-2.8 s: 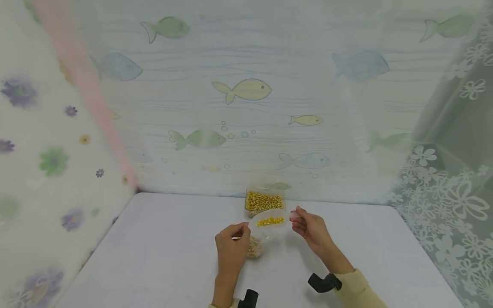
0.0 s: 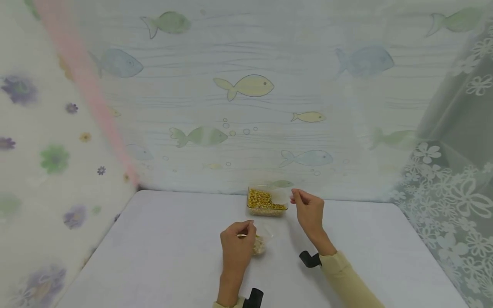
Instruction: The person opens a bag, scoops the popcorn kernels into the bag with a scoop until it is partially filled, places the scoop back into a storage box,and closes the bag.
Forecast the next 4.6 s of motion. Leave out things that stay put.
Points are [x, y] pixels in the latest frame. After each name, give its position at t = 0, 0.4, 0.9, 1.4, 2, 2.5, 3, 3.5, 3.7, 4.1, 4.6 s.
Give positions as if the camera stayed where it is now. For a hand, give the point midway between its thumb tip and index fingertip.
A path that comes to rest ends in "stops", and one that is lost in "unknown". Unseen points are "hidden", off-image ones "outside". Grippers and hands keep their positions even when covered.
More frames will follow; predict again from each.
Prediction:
translucent plastic scoop: [279, 197] [275, 198] [275, 199] [274, 199] [273, 196] [271, 194] [270, 193] [273, 204] [276, 213] [276, 224] [271, 229]
right hand: [290, 190] [288, 192] [289, 196] [291, 197] [293, 198] [294, 197] [294, 196] [297, 201] [298, 206] [295, 214] [287, 215]

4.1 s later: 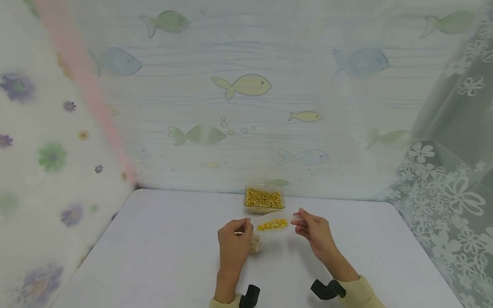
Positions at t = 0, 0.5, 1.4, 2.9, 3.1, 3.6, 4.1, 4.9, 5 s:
translucent plastic scoop: [273, 222] [268, 226] [269, 220] [273, 196] [273, 198] [270, 195] [269, 191] [271, 196] [272, 200]
right hand: [292, 212] [284, 213] [282, 202] [288, 192] [290, 195] [291, 195] [293, 195] [295, 199] [296, 201]

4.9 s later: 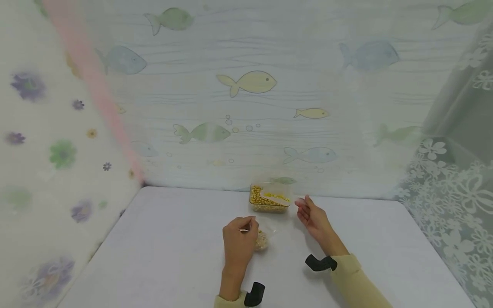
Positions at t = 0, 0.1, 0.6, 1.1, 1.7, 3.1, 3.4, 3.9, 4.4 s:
translucent plastic scoop: [277, 194] [278, 198] [277, 217] [278, 221] [273, 226] [287, 209] [289, 195] [280, 198] [276, 198]
right hand: [301, 198] [301, 199] [298, 206] [297, 207] [288, 210] [313, 196] [312, 187] [294, 188] [291, 192]

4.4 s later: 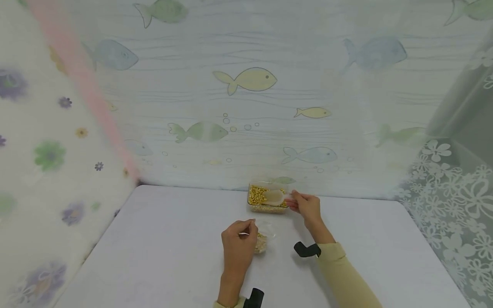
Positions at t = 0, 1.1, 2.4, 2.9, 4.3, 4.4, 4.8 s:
translucent plastic scoop: [275, 198] [277, 192] [277, 207] [279, 226] [281, 223] [285, 221] [294, 207]
right hand: [290, 193] [296, 194] [301, 203] [301, 213] [302, 211] [309, 208] [321, 199]

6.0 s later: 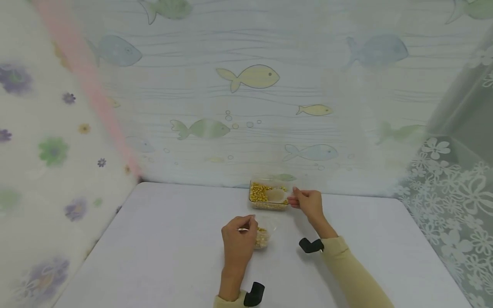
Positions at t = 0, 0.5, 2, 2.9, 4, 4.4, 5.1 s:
translucent plastic scoop: [277, 196] [277, 196] [275, 205] [281, 224] [275, 232] [271, 235] [284, 214]
right hand: [291, 190] [294, 194] [297, 206] [303, 216] [294, 223] [288, 235] [309, 212]

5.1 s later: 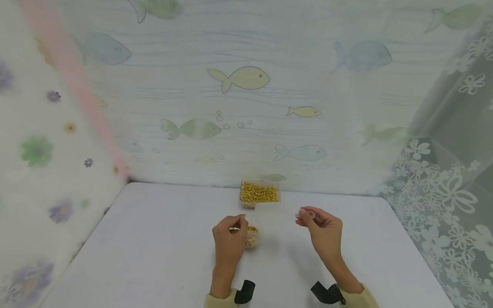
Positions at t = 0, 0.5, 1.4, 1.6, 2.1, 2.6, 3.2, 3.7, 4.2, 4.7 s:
translucent plastic scoop: [274, 213] [278, 195] [267, 196] [268, 196] [266, 191] [264, 192] [260, 200] [260, 207] [263, 218] [270, 226]
right hand: [299, 211] [282, 193] [280, 193] [281, 194] [282, 194] [282, 195] [281, 202] [283, 209] [289, 219] [296, 222]

